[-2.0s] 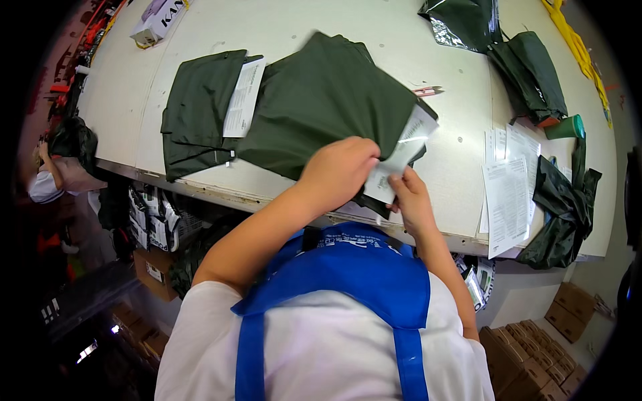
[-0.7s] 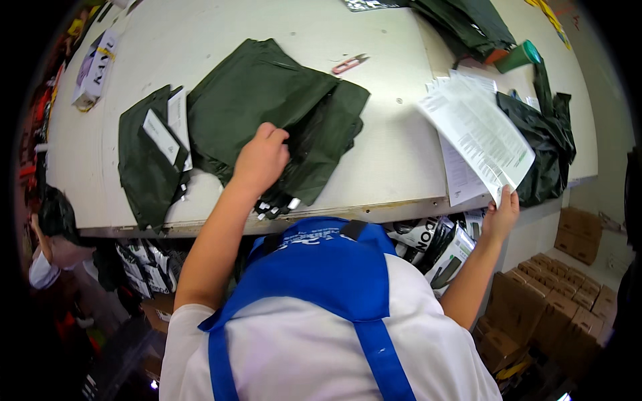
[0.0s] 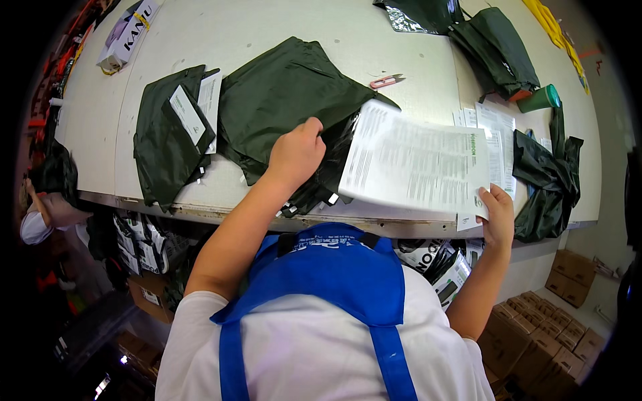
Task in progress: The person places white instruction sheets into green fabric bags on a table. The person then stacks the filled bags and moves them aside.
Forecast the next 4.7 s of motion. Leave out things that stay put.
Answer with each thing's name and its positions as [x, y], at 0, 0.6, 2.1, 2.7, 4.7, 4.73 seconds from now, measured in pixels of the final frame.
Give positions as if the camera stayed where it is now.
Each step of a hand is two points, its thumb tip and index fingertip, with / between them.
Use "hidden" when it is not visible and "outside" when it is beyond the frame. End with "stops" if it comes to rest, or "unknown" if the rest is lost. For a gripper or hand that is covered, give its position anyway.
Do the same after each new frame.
green fabric bag: [291, 108] [292, 138] [175, 137] [175, 137] hidden hidden
white instruction sheet: [413, 162] [380, 144] [206, 117] [206, 117] hidden hidden
green fabric bag: hidden hidden [288, 105] [291, 110] [172, 128] [172, 128]
white instruction sheet: hidden [480, 175] [493, 186] [394, 155] [202, 117] [202, 117]
white instruction sheet: hidden hidden hidden [495, 154] [505, 173] [504, 172]
left hand: [317, 137]/[317, 130] [338, 154]/[339, 149] [283, 125]/[282, 118] [334, 132]/[334, 121] [299, 164]/[308, 149] [300, 165]/[308, 151]
right hand: [481, 189]/[473, 187] [418, 167]/[411, 163] [508, 230]/[506, 225] [443, 166]/[438, 163] [514, 221]/[513, 219] [514, 221]/[512, 219]

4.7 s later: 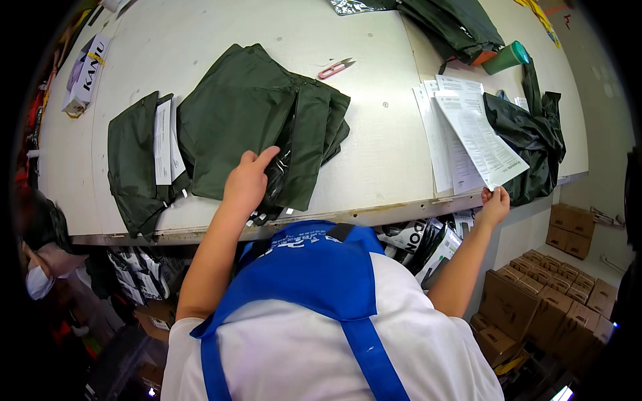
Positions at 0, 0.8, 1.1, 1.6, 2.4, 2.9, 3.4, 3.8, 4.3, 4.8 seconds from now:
green fabric bag: [251, 140] [229, 149] [239, 156] [141, 157] [138, 173] stops
white instruction sheet: [478, 138] [354, 141] [315, 137] [176, 152] stops
green fabric bag: hidden hidden hidden [258, 125] [257, 128] [254, 131] [235, 119] [234, 121] [213, 132] [111, 176]
white instruction sheet: hidden hidden [460, 134] [460, 134] [470, 139] [450, 131] [342, 170] [345, 147] [286, 124] [121, 183]
left hand: [260, 173]/[265, 157] [262, 162]/[258, 161] [281, 164]/[278, 162] [152, 183]/[144, 174] [262, 162]/[261, 144] [256, 166]/[258, 151] [254, 144]/[246, 147] [261, 143]/[255, 145] [254, 162]/[249, 161] [264, 172]/[249, 141]
right hand: [497, 187]/[495, 185] [434, 151]/[430, 154] [348, 152]/[346, 154] [344, 137]/[352, 120] [466, 186]/[481, 202] [460, 193]/[460, 184] [431, 176]/[425, 163] [432, 158]/[427, 145] [303, 160]/[298, 149] [461, 160]/[475, 175]

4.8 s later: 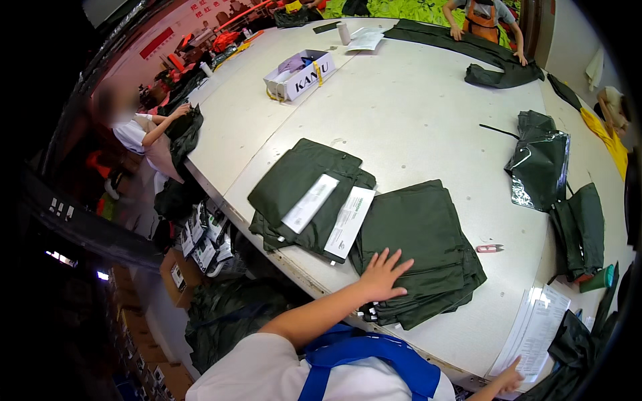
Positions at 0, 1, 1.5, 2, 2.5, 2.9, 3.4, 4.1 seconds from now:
green fabric bag: [416, 246] [422, 227] [415, 238] [420, 255] [352, 205] [337, 202] stops
white instruction sheet: [537, 333] [454, 321] [464, 290] [454, 288] [375, 226] [357, 221] stops
green fabric bag: hidden hidden hidden hidden [444, 260] [444, 260] [458, 275] [453, 282]
left hand: [402, 287]/[411, 259] [415, 269]/[419, 258] [424, 275]/[423, 271] [431, 293]/[431, 289] [345, 222]/[343, 215] [402, 270]/[406, 253] [408, 266]/[414, 261] [414, 299]/[420, 290]
right hand: [520, 360]/[520, 377] [496, 361]/[495, 356] [491, 332]/[495, 327] [437, 315]/[435, 310] [420, 281]/[421, 271] [514, 366]/[513, 390] [518, 368]/[516, 375] [522, 373]/[515, 380]

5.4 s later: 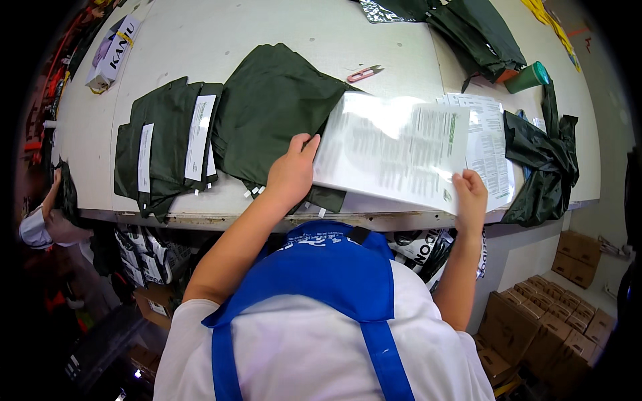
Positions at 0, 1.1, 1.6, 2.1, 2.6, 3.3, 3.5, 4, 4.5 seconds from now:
green fabric bag: [281, 125] [280, 129] [287, 133] [293, 136] [317, 101] [284, 110] [284, 104] [272, 96] [277, 50]
white instruction sheet: [393, 150] [341, 149] [354, 156] [349, 153] [374, 115] [339, 110] [336, 100] [203, 126] [203, 126]
white instruction sheet: hidden [484, 154] [484, 154] [484, 154] [484, 154] [487, 157] [490, 160] [455, 125] [408, 131]
left hand: [307, 164]/[316, 140] [307, 170]/[314, 146] [318, 177]/[331, 153] [319, 179]/[325, 157] [306, 180]/[303, 150] [305, 169]/[308, 155] [299, 147]/[299, 135] [293, 136]/[300, 114] [237, 83]/[240, 73]
right hand: [453, 176]/[452, 175] [405, 156]/[406, 155] [373, 161]/[377, 158] [361, 159]/[365, 159] [376, 128]/[378, 135] [487, 204]/[491, 209] [495, 202]/[494, 203] [477, 183]/[478, 184] [460, 181]/[457, 172]

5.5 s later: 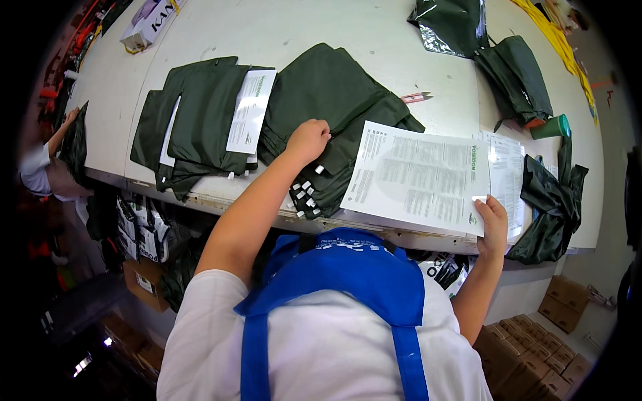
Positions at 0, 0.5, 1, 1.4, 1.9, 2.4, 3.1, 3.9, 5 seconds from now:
green fabric bag: [326, 105] [325, 108] [327, 101] [325, 130] [344, 137] [345, 125] [217, 121] stops
white instruction sheet: [419, 178] [423, 176] [421, 177] [411, 148] [402, 159] [412, 150] [258, 116] stops
green fabric bag: hidden hidden hidden hidden hidden hidden [337, 128] [350, 137] [333, 126]
white instruction sheet: hidden hidden hidden [507, 187] [507, 187] [507, 187] [507, 187] [512, 196] [436, 162]
left hand: [328, 135]/[325, 133] [331, 143]/[328, 143] [334, 131]/[331, 131] [361, 150]/[359, 148] [375, 168]/[375, 166] [373, 167]/[372, 164] [310, 158]/[308, 139] [329, 163]/[352, 156] [355, 158]/[357, 147]
right hand: [477, 201]/[473, 195] [484, 192]/[478, 184] [481, 193]/[475, 187] [436, 173]/[432, 168] [409, 174]/[404, 169] [411, 166]/[407, 160] [489, 219]/[501, 239] [503, 233]/[503, 235] [473, 194]/[462, 192]

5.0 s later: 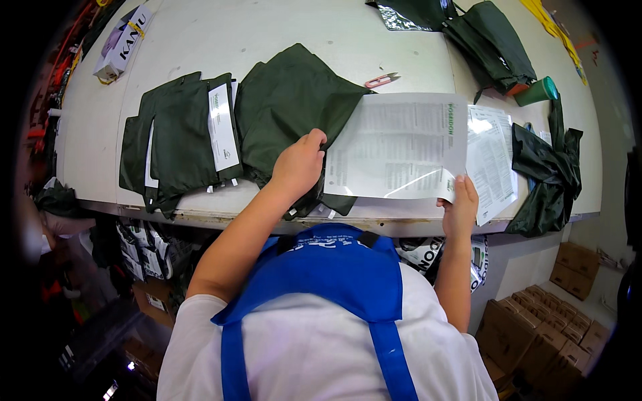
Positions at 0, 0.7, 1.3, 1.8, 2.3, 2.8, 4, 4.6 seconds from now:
green fabric bag: [296, 125] [310, 130] [182, 135] [182, 135] [182, 135] [182, 135] hidden hidden
white instruction sheet: [396, 147] [378, 151] [218, 126] [218, 126] [218, 126] [218, 126] hidden hidden
green fabric bag: hidden hidden [305, 123] [307, 120] [315, 132] [298, 124] [200, 135] [200, 135]
white instruction sheet: [492, 165] [492, 165] [492, 165] [492, 173] [500, 161] [407, 157] [237, 131] [237, 131]
left hand: [323, 154]/[323, 143] [340, 169]/[347, 163] [270, 163]/[269, 140] [295, 146]/[306, 134] [328, 163]/[334, 151] [330, 159]/[341, 144] [277, 162]/[278, 141] [304, 146]/[318, 134]
right hand: [455, 174]/[443, 173] [377, 178]/[368, 173] [465, 171]/[486, 178] [494, 214]/[494, 219] [515, 213]/[515, 212] [464, 172]/[463, 171] [481, 190]/[500, 206] [518, 211]/[520, 210]

